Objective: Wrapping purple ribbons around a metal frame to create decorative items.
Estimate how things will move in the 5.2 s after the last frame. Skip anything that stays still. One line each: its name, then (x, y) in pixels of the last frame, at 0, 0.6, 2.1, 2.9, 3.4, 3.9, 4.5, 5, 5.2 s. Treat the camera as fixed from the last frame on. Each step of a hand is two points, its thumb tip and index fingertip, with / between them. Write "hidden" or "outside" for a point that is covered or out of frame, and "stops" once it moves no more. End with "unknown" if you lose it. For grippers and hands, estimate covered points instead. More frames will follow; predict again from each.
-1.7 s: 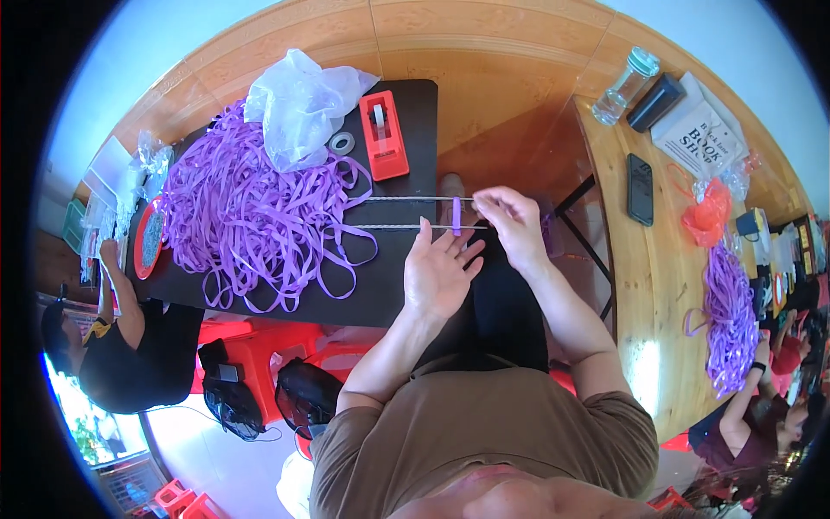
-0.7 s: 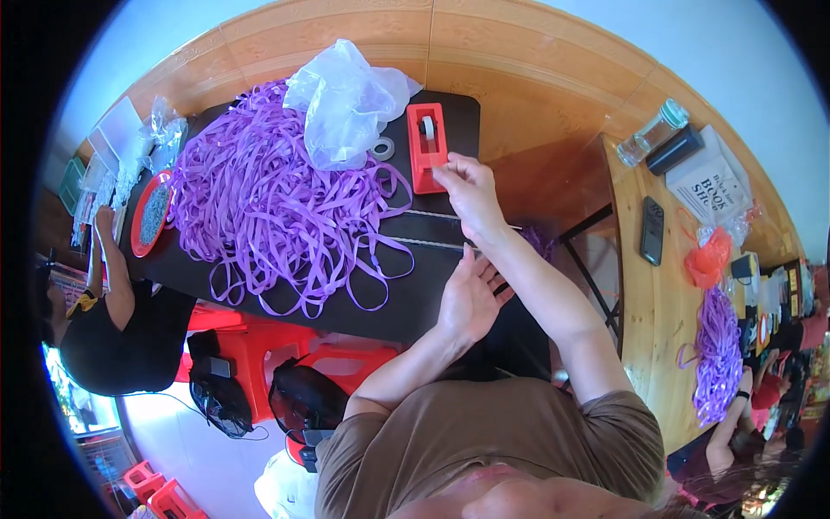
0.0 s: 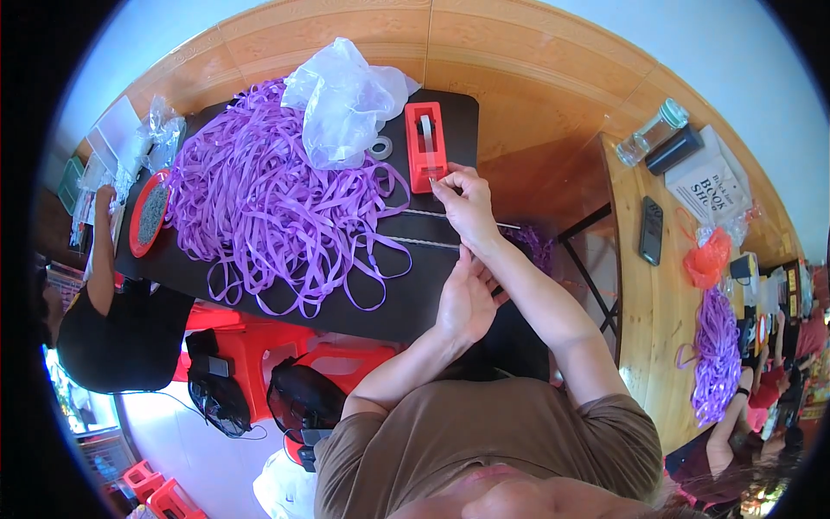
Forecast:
right hand: (432, 186)/(435, 191) (496, 220)/(501, 223) (487, 243)/(502, 241) (489, 240)/(499, 237) (504, 241)/(503, 243) (511, 246)/(496, 239) (508, 237)/(500, 223) (485, 235)/(492, 208) (486, 233)/(485, 210)

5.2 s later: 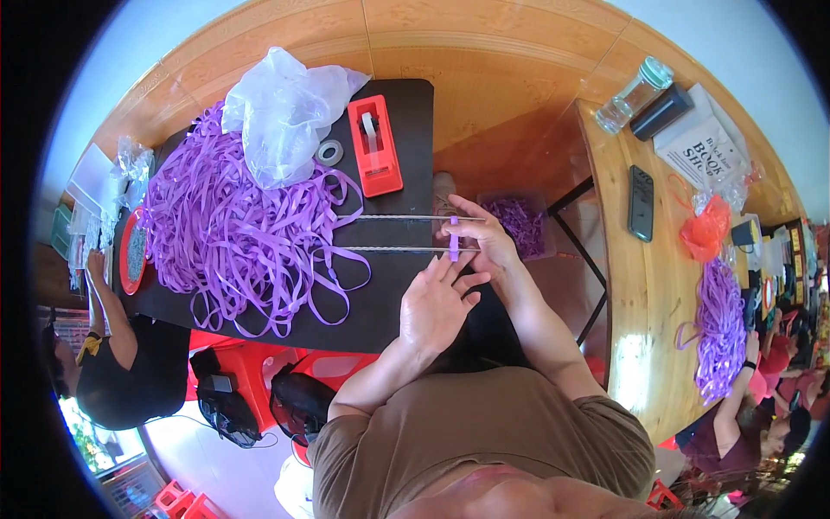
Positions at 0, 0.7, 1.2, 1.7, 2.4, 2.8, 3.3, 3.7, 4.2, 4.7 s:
right hand: (452, 227)/(452, 200) (474, 235)/(470, 206) (475, 237)/(477, 205) (474, 237)/(476, 208) (448, 234)/(444, 201) (455, 232)/(452, 202) (460, 232)/(466, 194) (457, 231)/(461, 196) (458, 224)/(446, 203) (483, 207)/(462, 206)

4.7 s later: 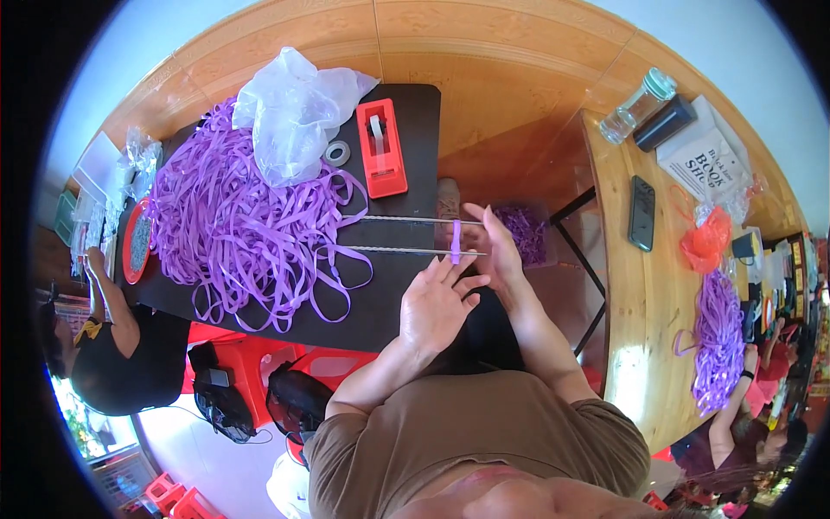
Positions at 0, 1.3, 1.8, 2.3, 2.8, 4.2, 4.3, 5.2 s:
purple ribbon: (455, 241) (457, 242) (454, 243) (459, 243) (567, 210) hidden hidden hidden
purple ribbon loop: hidden hidden hidden hidden hidden (475, 298) (498, 303) (506, 297)
left hand: (429, 263)/(466, 254) (445, 276)/(465, 254) (444, 277)/(465, 254) (454, 281)/(468, 253) (471, 289)/(481, 262) (458, 297)/(479, 284) (478, 300)/(500, 290) (502, 319)/(507, 301)
right hand: (486, 213)/(464, 212) (466, 237)/(472, 216) (479, 223)/(495, 200) (460, 230)/(466, 216) (560, 216)/(565, 207) (499, 284)/(492, 285) (515, 282)/(508, 281) (519, 304)/(516, 288)

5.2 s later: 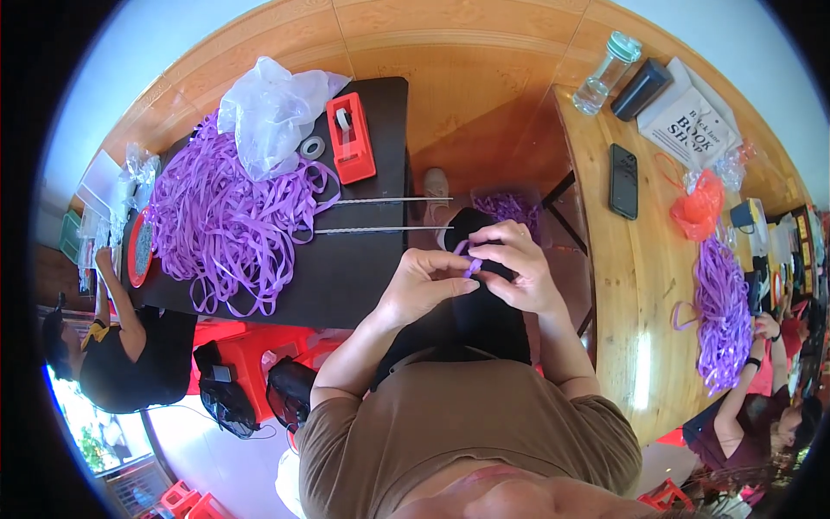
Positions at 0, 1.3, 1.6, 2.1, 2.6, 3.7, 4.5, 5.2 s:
purple ribbon loop: (472, 266) (441, 203) (436, 213) (438, 246) (438, 277) (435, 277) (437, 276) (449, 240)
left hand: (471, 289)/(475, 271) (443, 233)/(446, 222) (439, 237)/(445, 229) (440, 287)/(449, 283) (438, 317)/(448, 312) (434, 345)/(438, 332) (437, 329)/(439, 327) (453, 244)/(456, 241)
right hand: (487, 273)/(478, 254) (444, 188)/(439, 178) (428, 198)/(425, 190) (425, 237)/(424, 239) (443, 316)/(437, 318) (436, 352)/(433, 352) (438, 351)/(435, 352) (456, 351)/(453, 352)

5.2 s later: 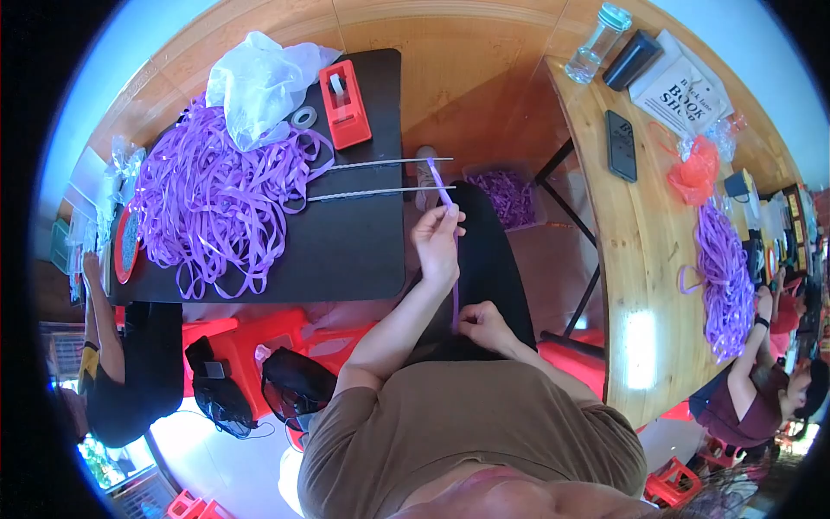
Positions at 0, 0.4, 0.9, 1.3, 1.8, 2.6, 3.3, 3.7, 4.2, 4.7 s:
purple ribbon loop: (447, 208) (487, 274) (514, 290) (497, 290) (488, 303) (471, 278) (475, 250) (450, 248) (412, 210) (404, 207)
left hand: (453, 210)/(456, 207) (474, 201)/(481, 201) (496, 251)/(506, 256) (473, 265)/(482, 272) (482, 286)/(486, 283) (462, 269)/(466, 267) (471, 263)/(481, 271) (460, 235)/(476, 244) (334, 139)/(369, 149) (302, 133)/(324, 144)
right hand: (460, 327)/(456, 328) (501, 327)/(499, 325) (532, 273)/(531, 244) (499, 270)/(496, 262) (499, 284)/(495, 277) (490, 270)/(490, 256) (486, 248)/(483, 231) (464, 229)/(465, 228) (467, 253)/(463, 252) (496, 255)/(480, 252)

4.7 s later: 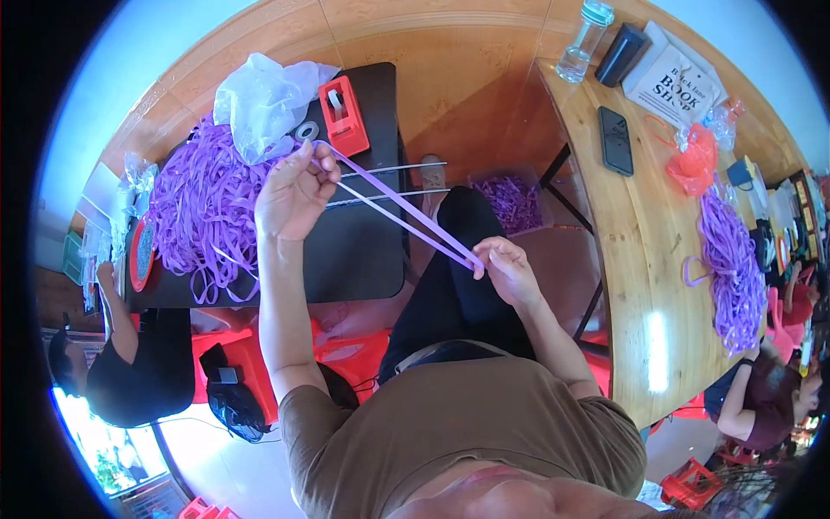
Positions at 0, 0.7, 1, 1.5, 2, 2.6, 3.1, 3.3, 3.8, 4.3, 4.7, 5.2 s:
purple ribbon loop: (399, 210) (423, 218) (424, 216) (440, 230) (467, 233) (457, 225) (458, 245) (478, 263) (467, 240) (456, 255) (439, 246) (456, 249)
left hand: (301, 146)/(322, 154) (343, 155)/(362, 161) (337, 154)/(355, 157) (359, 169)/(376, 180) (389, 182)/(403, 193) (355, 178)/(373, 185) (368, 227)/(386, 232) (403, 282)/(420, 271) (383, 213)/(404, 213) (392, 211)/(407, 200) (441, 261)/(454, 259) (462, 264)/(469, 267)
right hand: (493, 254)/(478, 252) (506, 278)/(495, 272) (512, 270)/(503, 262) (527, 270)/(523, 258) (542, 267)/(545, 257) (555, 259)/(554, 245) (543, 246)/(553, 234) (551, 242)/(561, 230) (548, 257)/(555, 242) (514, 300)/(512, 276) (466, 258)/(465, 229) (470, 228)/(465, 220)

